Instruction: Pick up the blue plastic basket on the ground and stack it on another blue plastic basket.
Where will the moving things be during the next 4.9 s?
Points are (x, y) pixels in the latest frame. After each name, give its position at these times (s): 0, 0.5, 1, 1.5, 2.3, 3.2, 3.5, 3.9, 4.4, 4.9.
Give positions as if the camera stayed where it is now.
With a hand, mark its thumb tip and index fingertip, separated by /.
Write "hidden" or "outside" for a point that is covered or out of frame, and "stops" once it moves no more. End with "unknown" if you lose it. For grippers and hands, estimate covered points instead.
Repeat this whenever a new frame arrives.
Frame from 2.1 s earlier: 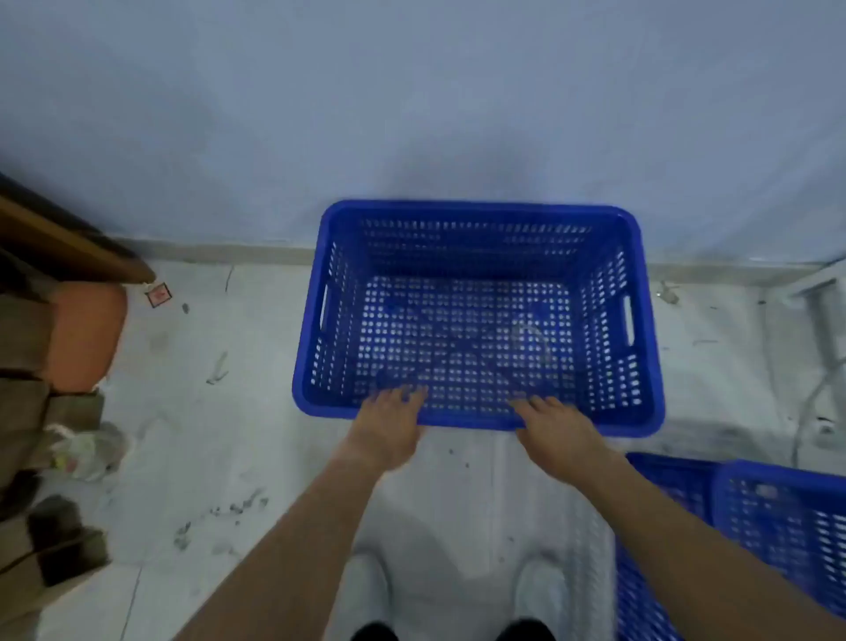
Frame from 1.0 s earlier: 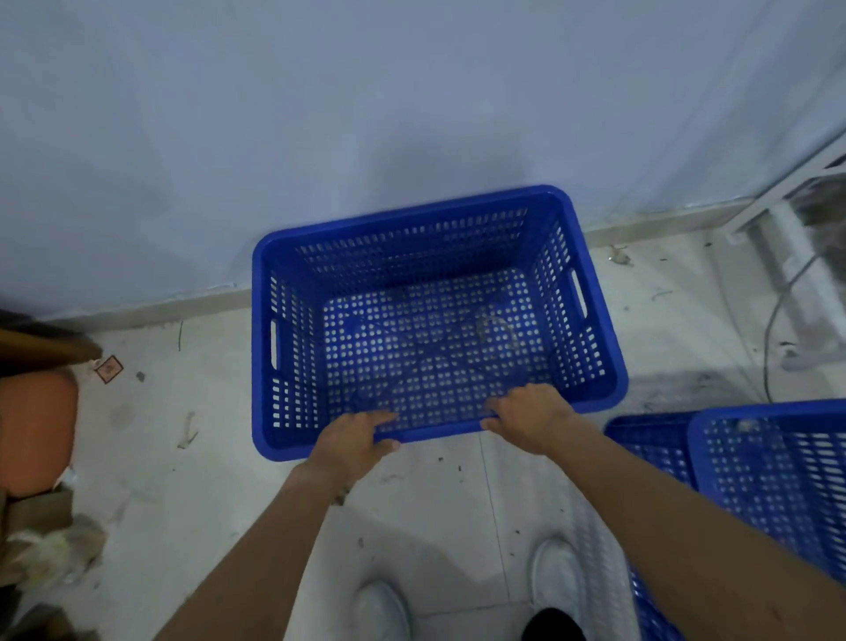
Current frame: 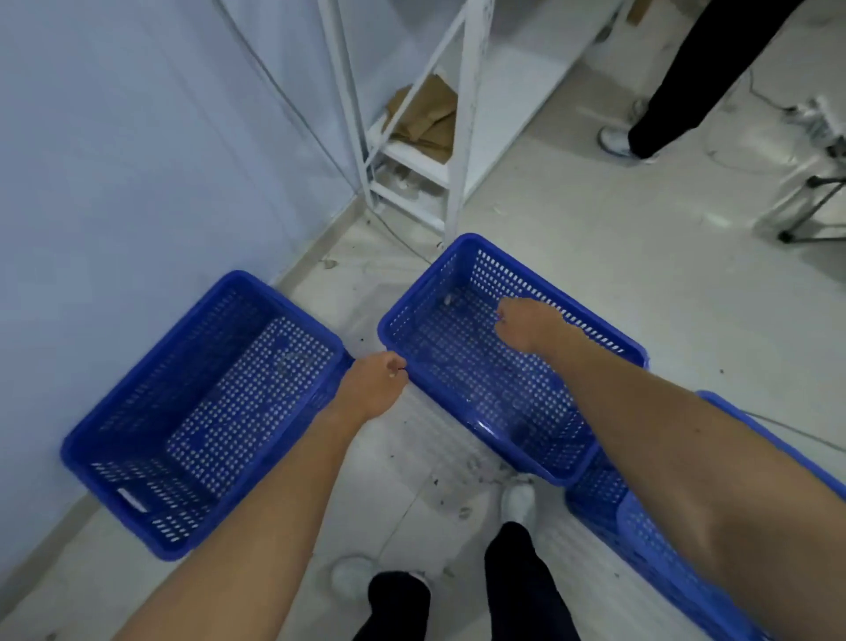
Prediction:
blue perforated plastic basket: (502, 363) (502, 363) (505, 360) (503, 363) (498, 347) (243, 290) (47, 359) outside (66, 433) (102, 418)
left hand: (403, 372)/(405, 365) (482, 391)/(472, 406) (464, 391)/(458, 403) (462, 394)/(459, 399) (441, 409)/(436, 411) (196, 495)/(205, 487) (89, 570)/(100, 561) (91, 614)/(107, 603) (140, 558)/(143, 553) (165, 506)/(174, 511)
right hand: (497, 319)/(505, 314) (574, 329)/(575, 322) (567, 320)/(569, 305) (557, 309)/(569, 294) (561, 264)/(572, 269) outside/(153, 31) outside outside outside outside

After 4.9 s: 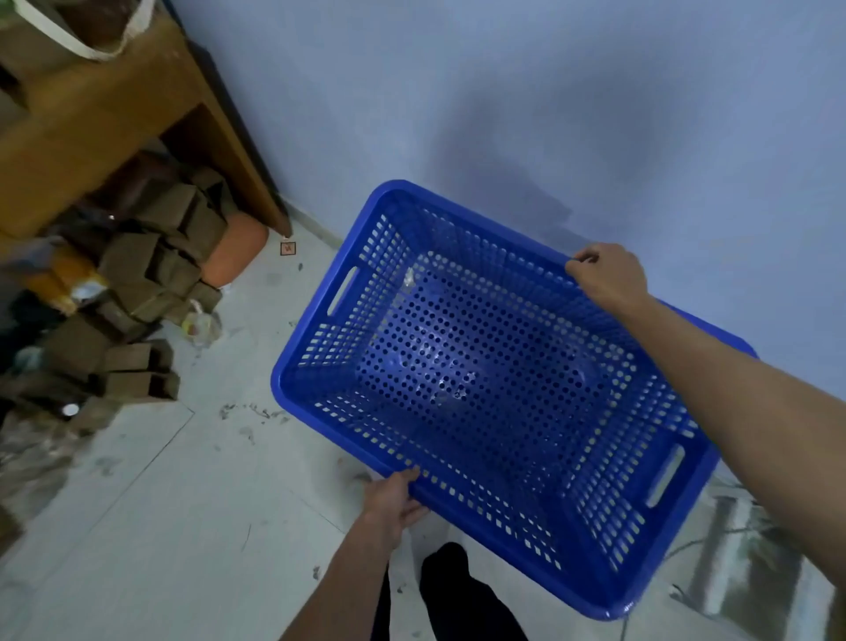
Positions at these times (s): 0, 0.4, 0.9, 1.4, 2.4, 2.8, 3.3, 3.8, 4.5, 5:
blue perforated plastic basket: (492, 390) (491, 390) (491, 383) (503, 372) (504, 371) (505, 373) (509, 371) (512, 376) (510, 377) (511, 401)
left hand: (424, 470)/(417, 470) (430, 464)/(424, 466) (446, 452)/(441, 452) (459, 427)/(447, 441) (365, 391)/(384, 379) (368, 392)/(388, 386) (369, 390)/(389, 380) (374, 384)/(391, 376) (379, 394)/(391, 384) (436, 488)/(456, 445)
right hand: (571, 261)/(570, 269) (571, 277)/(570, 278) (587, 290)/(583, 276) (568, 344)/(564, 306) (549, 525)/(549, 498) (567, 518)/(570, 496) (567, 511)/(576, 502) (569, 517)/(572, 500) (567, 513)/(583, 512) (607, 576)/(600, 556)

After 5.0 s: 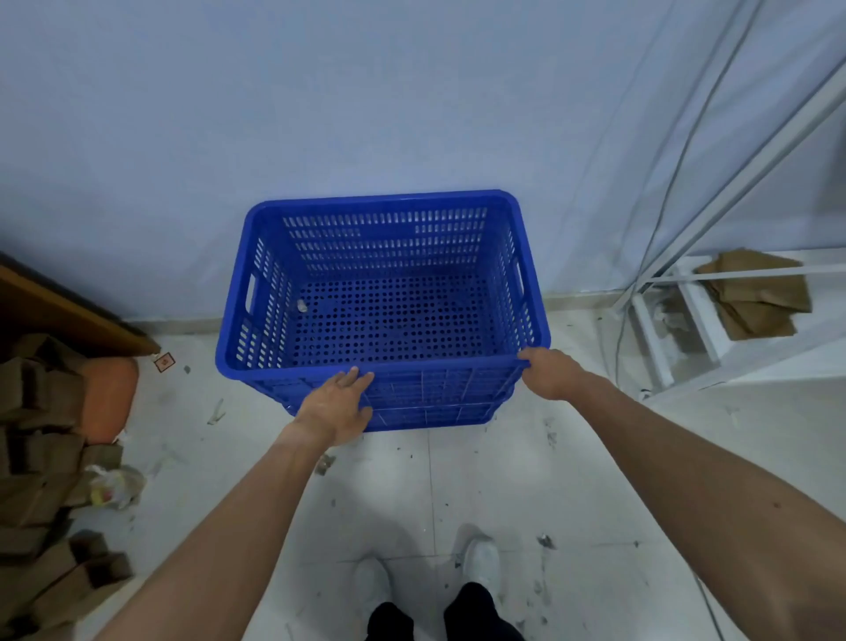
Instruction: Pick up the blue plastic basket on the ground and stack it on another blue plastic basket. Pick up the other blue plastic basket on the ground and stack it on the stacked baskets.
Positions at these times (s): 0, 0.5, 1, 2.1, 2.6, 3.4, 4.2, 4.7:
blue perforated plastic basket: (383, 304) (356, 361) stops
lighter blue perforated plastic basket: outside outside outside outside outside outside outside (579, 558)
left hand: (370, 405)/(368, 367) (389, 462)/(382, 443) outside outside outside outside outside outside
right hand: (528, 369)/(521, 365) (579, 454)/(569, 433) outside outside outside outside unknown

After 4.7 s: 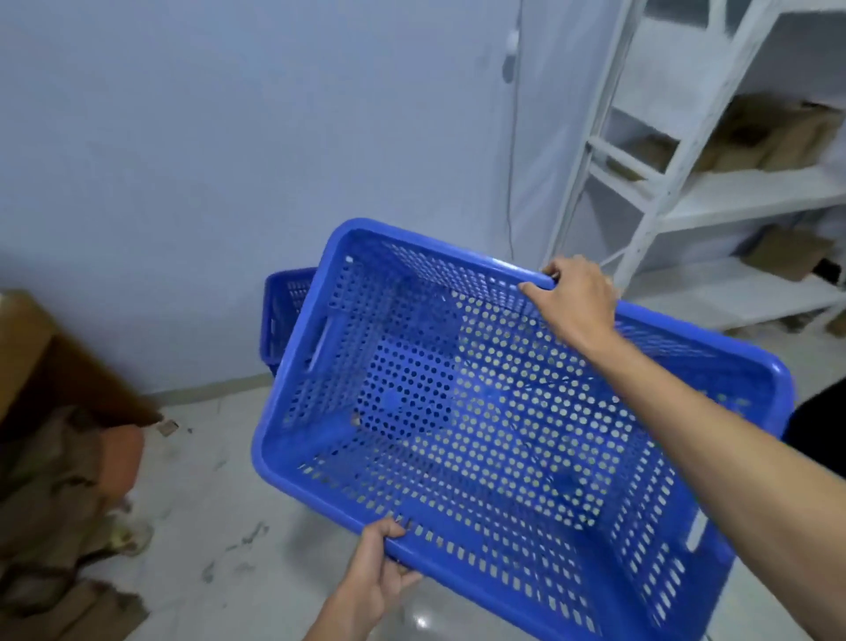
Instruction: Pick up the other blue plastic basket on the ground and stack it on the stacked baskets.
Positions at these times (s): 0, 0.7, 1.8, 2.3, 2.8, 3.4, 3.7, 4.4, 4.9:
lighter blue perforated plastic basket: (502, 436) (401, 309) (362, 280) (363, 277) (357, 264) (353, 253) (351, 254) (354, 257) (354, 261)
left hand: (407, 539)/(408, 531) (363, 393)/(350, 388) (350, 328)/(347, 320) (348, 286)/(340, 286) (346, 259)/(355, 273) (330, 242)/(339, 270) (310, 241)/(294, 259) (290, 288)/(297, 272) (285, 297)/(291, 282)
right hand: (523, 281)/(540, 285) (368, 138)/(382, 153) (322, 144)/(334, 155) (341, 175)/(347, 161) (364, 249)/(365, 250) (394, 244)/(413, 253) (414, 260)/(428, 257) (419, 245)/(436, 247) (419, 261)/(440, 256)

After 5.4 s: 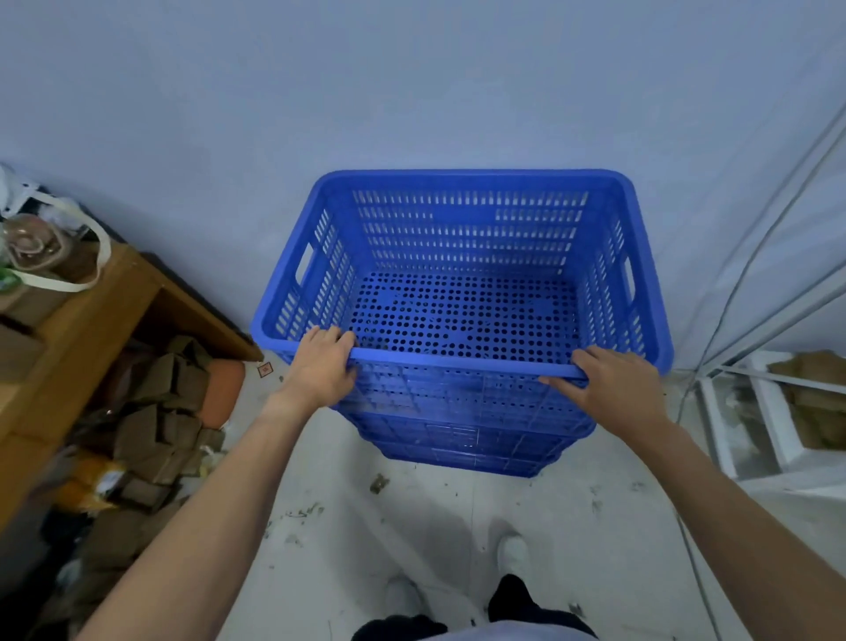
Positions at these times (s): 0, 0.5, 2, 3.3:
lighter blue perforated plastic basket: (460, 291) (443, 296) (455, 292) (451, 295)
left hand: (355, 370)/(350, 353) (341, 334)/(329, 352) (305, 302)/(283, 286) (370, 376)/(361, 354)
right hand: (547, 379)/(587, 379) (540, 374)/(585, 380) (638, 294)/(660, 247) (521, 381)/(545, 366)

